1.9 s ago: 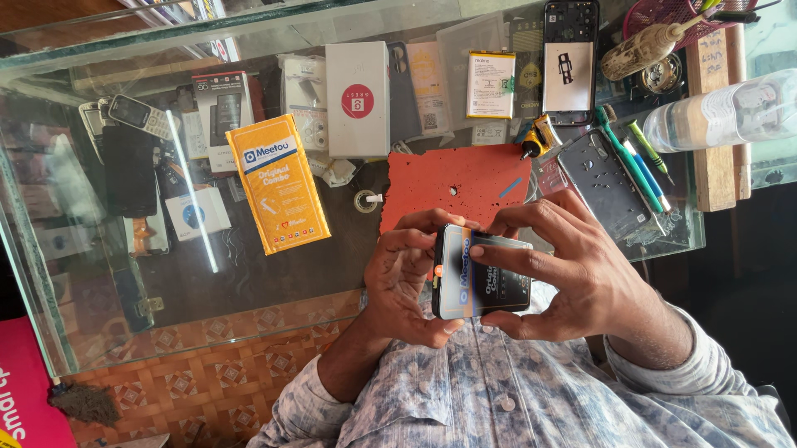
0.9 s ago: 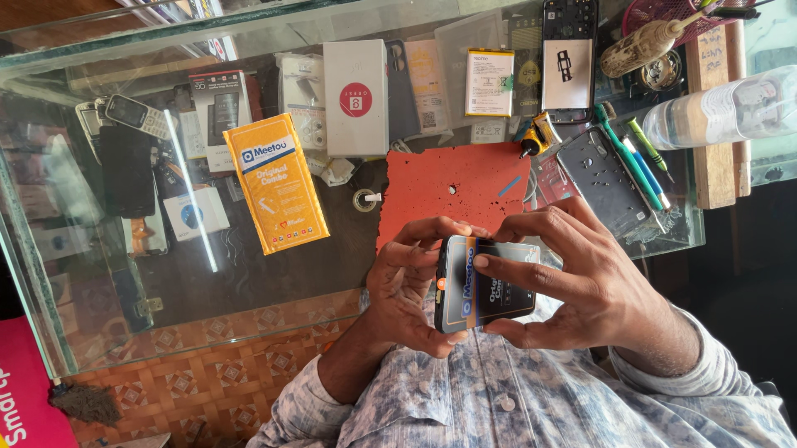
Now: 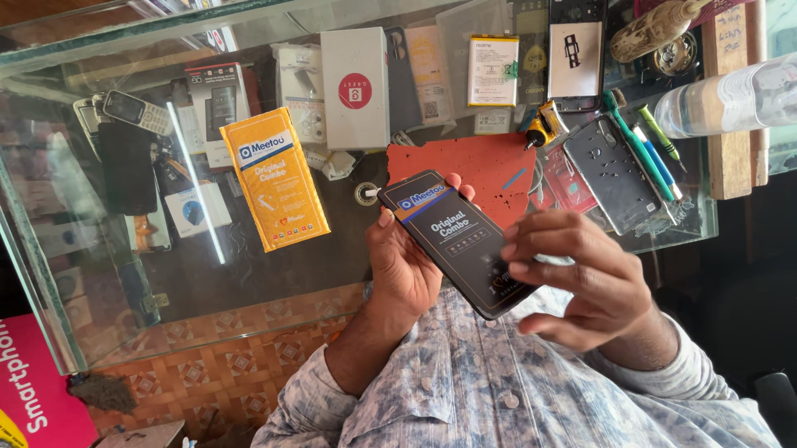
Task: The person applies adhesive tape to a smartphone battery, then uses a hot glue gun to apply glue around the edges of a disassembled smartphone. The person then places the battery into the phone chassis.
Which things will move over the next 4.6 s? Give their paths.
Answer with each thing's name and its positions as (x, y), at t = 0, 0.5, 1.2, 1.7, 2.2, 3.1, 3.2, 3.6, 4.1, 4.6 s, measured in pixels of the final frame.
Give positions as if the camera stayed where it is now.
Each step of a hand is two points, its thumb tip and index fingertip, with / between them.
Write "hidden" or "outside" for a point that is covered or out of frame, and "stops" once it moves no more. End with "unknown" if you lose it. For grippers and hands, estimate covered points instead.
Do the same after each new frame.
smartphone with printed screen film and open back: (458, 244) (457, 243) (462, 242) (446, 230) (438, 215) (453, 209) stops
left hand: (382, 209)/(436, 180) (383, 208)/(438, 183) (384, 204)/(441, 185) (377, 207)/(417, 175) (387, 197)/(382, 181) (417, 243)/(404, 222) (423, 245)/(407, 221) (422, 244)/(407, 228) (421, 243)/(403, 232) (422, 242)/(408, 227)
right hand: (515, 337)/(513, 267) (492, 303)/(510, 285) (514, 300)/(536, 273) (492, 266)/(496, 263) (506, 251)/(486, 236) (482, 227)/(488, 224) (482, 234)/(483, 228) (465, 235)/(464, 224) (441, 232)/(442, 219) (453, 240)/(443, 223)

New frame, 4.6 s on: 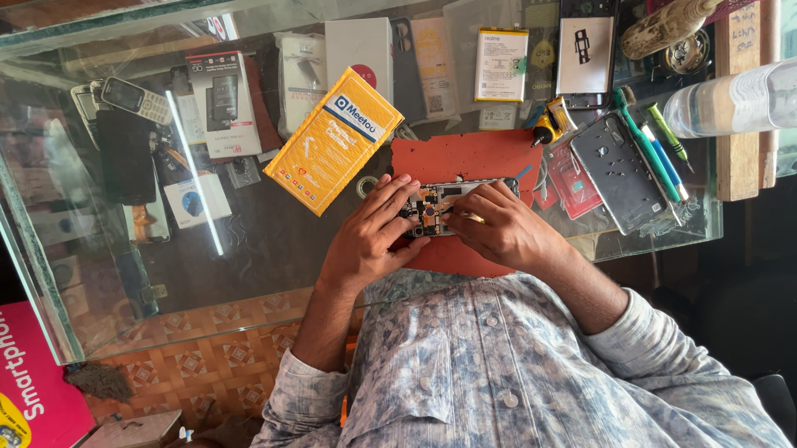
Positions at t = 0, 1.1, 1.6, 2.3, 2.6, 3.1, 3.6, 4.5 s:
left hand: (428, 240)/(414, 225) (426, 237)/(413, 223) (430, 235)/(424, 221) (430, 236)/(435, 214) stops
right hand: (459, 239)/(449, 222) (455, 243)/(461, 231) (499, 228)/(494, 207) (488, 240)/(483, 210) (478, 236)/(471, 208) (461, 244)/(451, 219) (462, 246)/(456, 231) (454, 241)/(449, 226)

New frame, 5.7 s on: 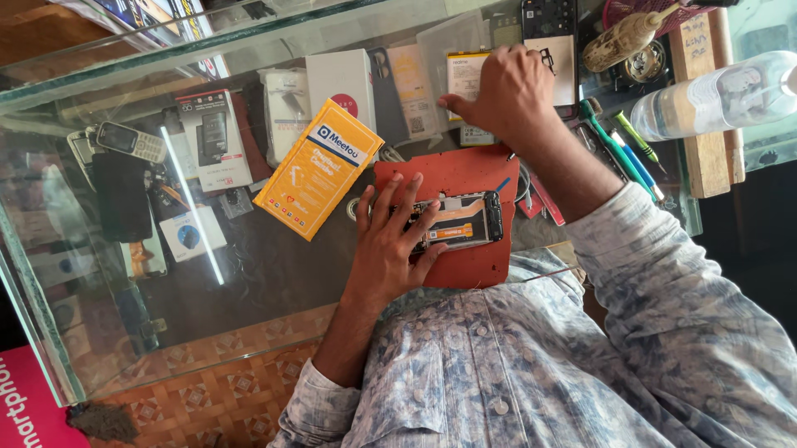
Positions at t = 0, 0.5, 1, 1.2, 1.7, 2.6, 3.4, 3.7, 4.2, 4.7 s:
white phone battery with yellow edges: (470, 82) (473, 188) (464, 226) stops
left hand: (446, 245)/(436, 204) (451, 250)/(438, 199) (452, 257)/(437, 198) (452, 258)/(430, 195) (447, 256)/(421, 200) (436, 255)/(437, 228) (433, 255)/(426, 234) stops
right hand: (447, 104)/(505, 71) (498, 183)/(474, 162) (477, 219)/(470, 201) (473, 219)/(466, 202) (471, 222)/(461, 204) (432, 209)/(435, 198) stops

